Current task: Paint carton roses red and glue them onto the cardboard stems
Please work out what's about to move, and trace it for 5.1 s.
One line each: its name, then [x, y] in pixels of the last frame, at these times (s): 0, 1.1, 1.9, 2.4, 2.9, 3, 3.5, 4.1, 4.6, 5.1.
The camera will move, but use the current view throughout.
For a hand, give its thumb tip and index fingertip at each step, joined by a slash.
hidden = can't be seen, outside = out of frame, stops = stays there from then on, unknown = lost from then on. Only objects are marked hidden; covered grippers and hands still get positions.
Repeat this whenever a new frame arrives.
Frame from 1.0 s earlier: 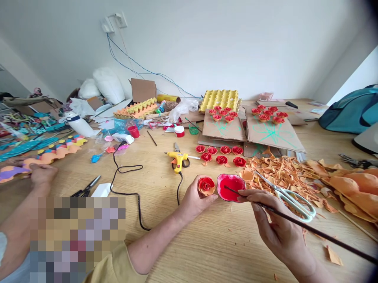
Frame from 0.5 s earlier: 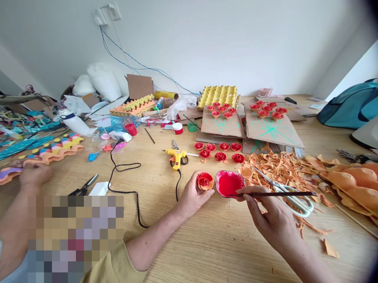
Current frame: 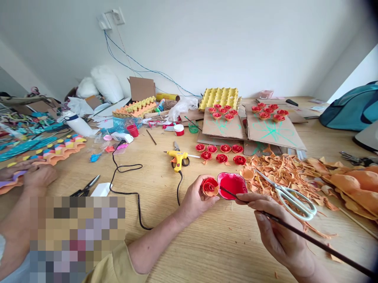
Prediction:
long dark paintbrush: [289, 226] [282, 229] [285, 229] [277, 231] [272, 232] [273, 231] [275, 233] [273, 203] [296, 211] [269, 235]
right hand: [258, 213]/[250, 210] [255, 216]/[246, 212] [254, 215]/[245, 213] [254, 220]/[244, 215] [252, 222]/[241, 219] [254, 220]/[242, 215] [254, 221]/[243, 218] [251, 201]/[245, 201] [261, 204]/[254, 201] [249, 221]/[237, 218]

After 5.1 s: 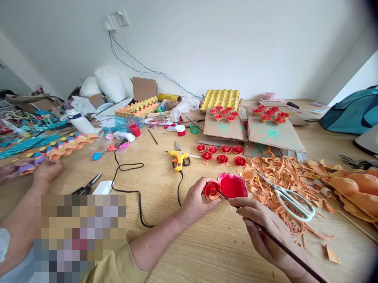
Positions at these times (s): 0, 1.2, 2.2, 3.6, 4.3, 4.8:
long dark paintbrush: [267, 233] [271, 234] [266, 235] [289, 216] [294, 221] [274, 236]
left hand: [220, 199]/[218, 186] [220, 202]/[218, 187] [221, 200]/[215, 186] [217, 196]/[210, 180] [217, 196]/[212, 181] [219, 200]/[218, 184]
right hand: [248, 220]/[237, 217] [249, 221]/[238, 218] [246, 222]/[234, 219] [253, 207]/[245, 203] [258, 210]/[251, 207] [245, 219]/[235, 215]

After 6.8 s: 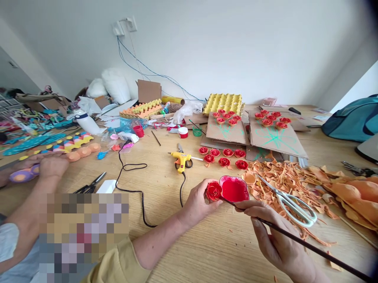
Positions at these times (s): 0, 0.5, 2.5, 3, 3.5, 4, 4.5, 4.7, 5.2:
red carton rose: [214, 191] [214, 190] [206, 182] [206, 184] [208, 184] [209, 186] [209, 186] [212, 188] [214, 191]
long dark paintbrush: [286, 233] [283, 234] hidden hidden [295, 197] [286, 196] [298, 196] [291, 203] [289, 209]
left hand: [222, 202]/[219, 185] [222, 201]/[219, 185] [218, 189]/[208, 178] [219, 190]/[208, 177] [218, 194]/[210, 178] [218, 194]/[213, 182] [219, 197]/[212, 181] [221, 199]/[214, 183] [222, 203]/[218, 184]

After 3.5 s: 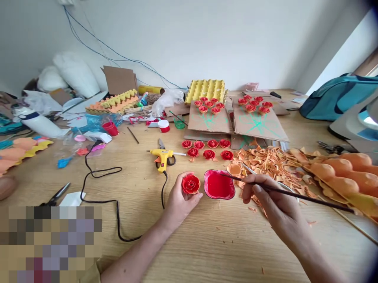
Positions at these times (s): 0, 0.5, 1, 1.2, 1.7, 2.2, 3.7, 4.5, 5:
red carton rose: [190, 184] [192, 185] [192, 186] [194, 187] [197, 191] [195, 189] [191, 187] stops
long dark paintbrush: [281, 191] [271, 190] [284, 189] [277, 199] [275, 207] [273, 206] [270, 213] [270, 209] [275, 205]
left hand: [201, 193]/[193, 176] [202, 194]/[196, 180] [203, 197]/[195, 180] [205, 199]/[196, 181] [206, 203]/[201, 182] [205, 201]/[199, 182] [205, 198]/[195, 180] [205, 197]/[197, 182] [200, 196]/[194, 178]
right hand: [255, 186]/[246, 184] [244, 193]/[240, 199] [255, 192]/[249, 194] [257, 197]/[247, 194] [248, 202]/[239, 200] [250, 202]/[240, 201] [247, 210]/[236, 205] [249, 207]/[237, 204] [244, 202]/[238, 198]

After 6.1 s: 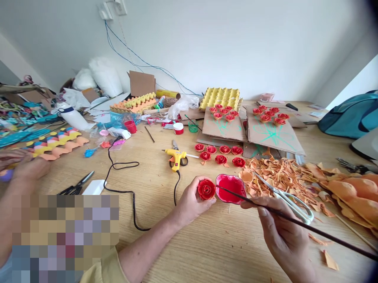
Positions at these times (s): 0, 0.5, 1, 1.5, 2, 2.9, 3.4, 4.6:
red carton rose: [206, 189] [204, 187] [203, 186] [201, 185] [202, 184] [204, 185] [202, 184] [197, 181]
long dark paintbrush: [289, 219] [289, 223] [285, 226] [281, 219] [284, 211] [284, 228] [289, 225] [294, 206]
left hand: [217, 200]/[210, 184] [217, 197]/[208, 183] [213, 197]/[206, 181] [210, 195]/[204, 179] [210, 194]/[205, 179] [216, 197]/[208, 182] [210, 194]/[204, 177] [202, 191]/[199, 174]
right hand: [259, 209]/[254, 203] [254, 212]/[246, 207] [253, 216]/[246, 211] [250, 211]/[244, 207] [252, 206]/[248, 205] [253, 215]/[243, 213] [256, 214]/[248, 208] [271, 204]/[267, 199]

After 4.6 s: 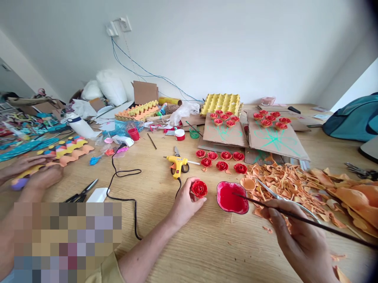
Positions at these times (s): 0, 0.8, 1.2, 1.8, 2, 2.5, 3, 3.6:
red carton rose: [198, 189] [200, 190] [204, 194] [208, 198] [209, 197] [205, 197] [205, 194] [205, 174]
long dark paintbrush: [298, 218] [265, 222] [254, 236] [252, 247] [251, 247] [252, 246] [257, 236] [305, 227]
left hand: [203, 199]/[200, 182] [207, 199]/[202, 183] [210, 203]/[207, 188] [214, 208]/[212, 191] [213, 208]/[212, 191] [210, 206]/[210, 189] [212, 204]/[208, 187] [208, 181]/[207, 169]
right hand: [274, 215]/[270, 209] [260, 227]/[249, 218] [249, 240]/[236, 232] [247, 246]/[233, 238] [246, 248]/[232, 238] [251, 252]/[239, 242] [258, 245]/[247, 234] [286, 220]/[277, 215]

